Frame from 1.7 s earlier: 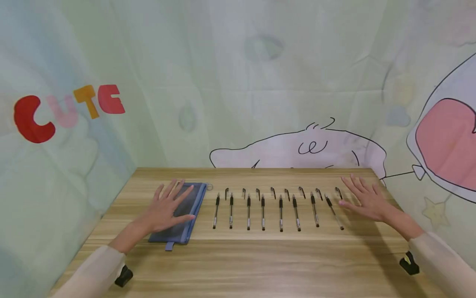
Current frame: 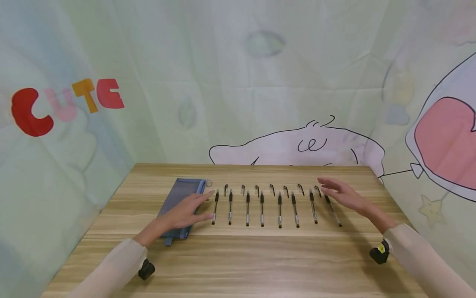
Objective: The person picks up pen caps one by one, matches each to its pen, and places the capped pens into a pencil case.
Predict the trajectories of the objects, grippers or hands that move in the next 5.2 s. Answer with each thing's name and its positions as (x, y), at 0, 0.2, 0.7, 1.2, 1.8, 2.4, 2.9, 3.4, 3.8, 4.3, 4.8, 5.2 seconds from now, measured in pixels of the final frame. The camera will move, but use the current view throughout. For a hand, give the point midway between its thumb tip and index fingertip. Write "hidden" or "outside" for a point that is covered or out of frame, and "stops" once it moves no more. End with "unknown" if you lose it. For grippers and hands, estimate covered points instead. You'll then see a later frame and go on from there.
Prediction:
right hand: (309, 183) (306, 184) (299, 186) (298, 187) (292, 187) (283, 184) (266, 180) (245, 176) (232, 174) (220, 176) (217, 181) (218, 188)

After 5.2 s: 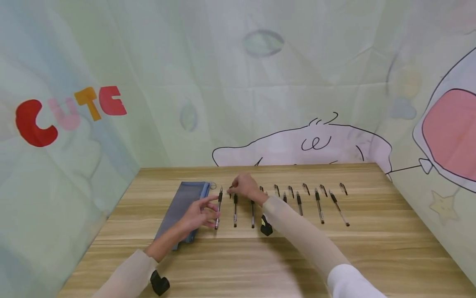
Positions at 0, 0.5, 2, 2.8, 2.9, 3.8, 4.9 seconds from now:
black gel pen: (219, 208) (219, 208) (230, 206) (245, 205) (246, 206) (255, 206) (259, 200)
clear pen cap with black clip: (230, 192) (230, 189) (249, 175) (268, 174) (269, 174) (262, 175) (260, 179)
left hand: (211, 203) (211, 205) (223, 203) (237, 202) (239, 203) (247, 204) (251, 195)
right hand: (222, 190) (222, 186) (238, 173) (255, 171) (256, 172) (249, 172) (248, 175)

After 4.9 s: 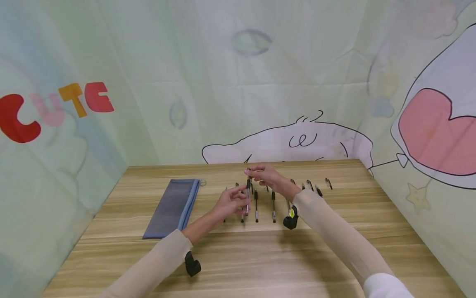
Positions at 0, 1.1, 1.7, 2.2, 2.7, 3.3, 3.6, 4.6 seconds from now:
black gel pen: (248, 196) (245, 194) (246, 197) (237, 200) (219, 200) (205, 207) stops
clear pen cap with black clip: (249, 175) (248, 175) (247, 178) (239, 181) (222, 182) (208, 190) stops
left hand: (240, 191) (238, 191) (239, 194) (229, 197) (212, 198) (198, 205) (199, 206) (211, 198)
right hand: (237, 172) (237, 175) (238, 174) (243, 179) (252, 180) (263, 183) (265, 185) (270, 186)

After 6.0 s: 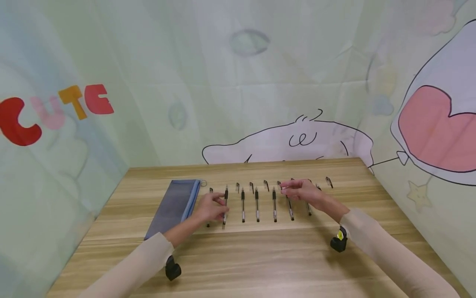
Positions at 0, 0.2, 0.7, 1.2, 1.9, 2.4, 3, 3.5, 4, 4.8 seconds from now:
black gel pen: (225, 205) (225, 205) (224, 203) (224, 200) (228, 201) (228, 203) (229, 203) (232, 204) (235, 203) (244, 206)
clear pen cap with black clip: (238, 187) (238, 187) (238, 187) (238, 187) (238, 187) (238, 187) (239, 187) (244, 182) (252, 179) (251, 177)
left hand: (218, 201) (217, 200) (215, 198) (216, 196) (221, 197) (221, 199) (222, 200) (224, 201) (229, 200) (237, 204)
right hand: (272, 187) (272, 187) (266, 187) (252, 184) (232, 178) (228, 183) (228, 184) (232, 180) (240, 176) (241, 173)

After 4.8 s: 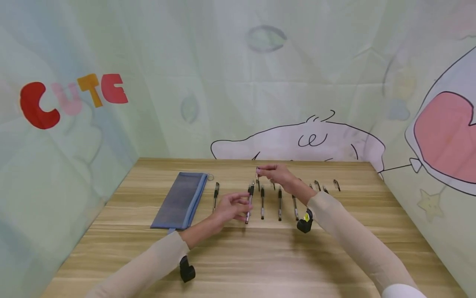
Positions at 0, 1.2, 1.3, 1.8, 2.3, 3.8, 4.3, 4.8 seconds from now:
black gel pen: (250, 202) (254, 201) (254, 200) (252, 194) (253, 196) (227, 194) (229, 198) (231, 200)
clear pen cap with black clip: (258, 174) (257, 180) (257, 178) (256, 173) (255, 178) (228, 177) (231, 183) (233, 186)
left hand: (242, 200) (246, 197) (246, 196) (245, 190) (245, 194) (219, 193) (221, 196) (223, 198)
right hand: (248, 170) (247, 175) (247, 175) (248, 170) (246, 173) (267, 179) (270, 182) (272, 182)

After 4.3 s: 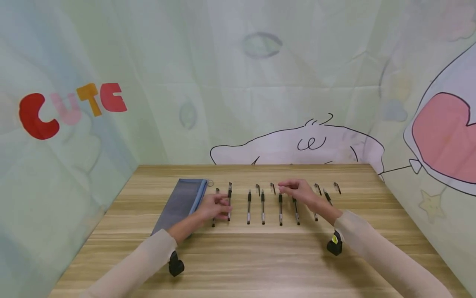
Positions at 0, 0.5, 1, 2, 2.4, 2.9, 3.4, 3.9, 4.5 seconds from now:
left hand: (221, 201) (224, 203) (225, 205) (239, 202) (243, 203) (241, 203) (238, 200) (240, 198) (243, 200)
right hand: (270, 186) (272, 186) (273, 187) (277, 189) (277, 190) (278, 189) (271, 186) (256, 179) (248, 183)

